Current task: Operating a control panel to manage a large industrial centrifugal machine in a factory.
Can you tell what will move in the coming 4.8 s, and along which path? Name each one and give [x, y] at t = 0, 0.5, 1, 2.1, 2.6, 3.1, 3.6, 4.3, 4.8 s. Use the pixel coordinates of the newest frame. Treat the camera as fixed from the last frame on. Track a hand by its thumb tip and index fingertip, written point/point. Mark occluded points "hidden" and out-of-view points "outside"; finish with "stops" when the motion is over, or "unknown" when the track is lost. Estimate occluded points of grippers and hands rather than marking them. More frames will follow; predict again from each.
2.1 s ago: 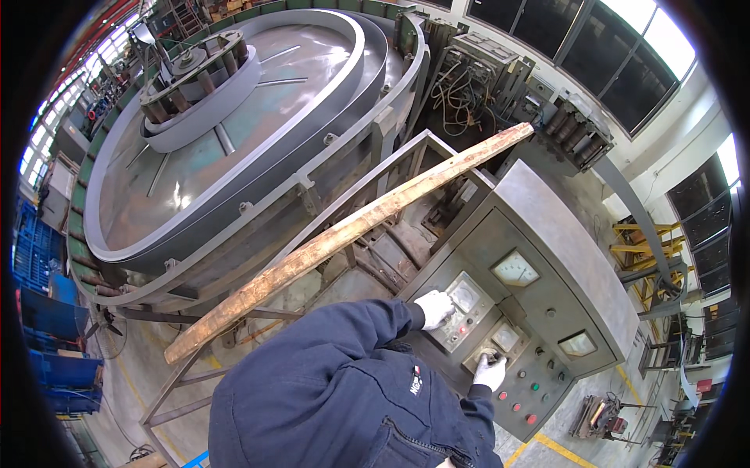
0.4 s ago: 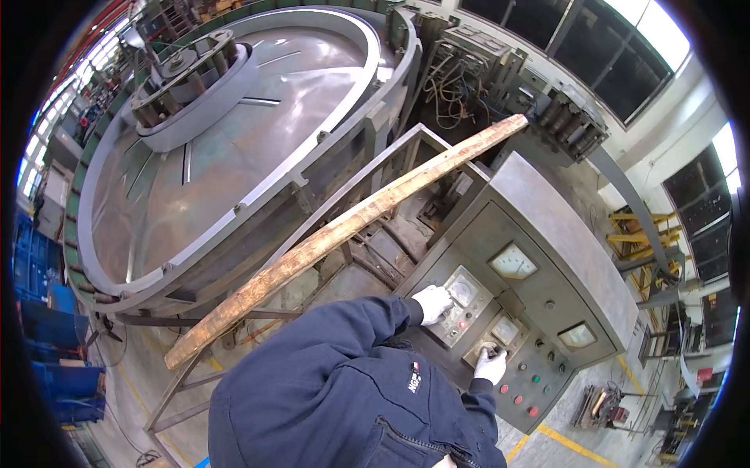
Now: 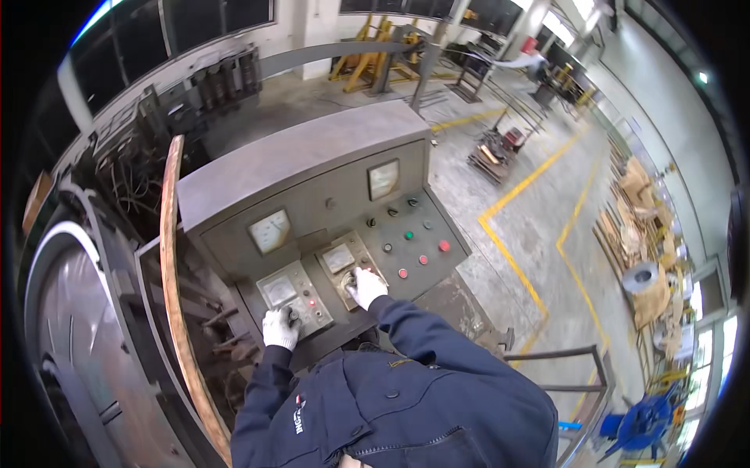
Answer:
black rotary control knob: [292, 317] [291, 317] [297, 307] [296, 302] stops
right hand: [349, 287]/[358, 276] [350, 286]/[359, 276] [359, 279]/[365, 265] stops

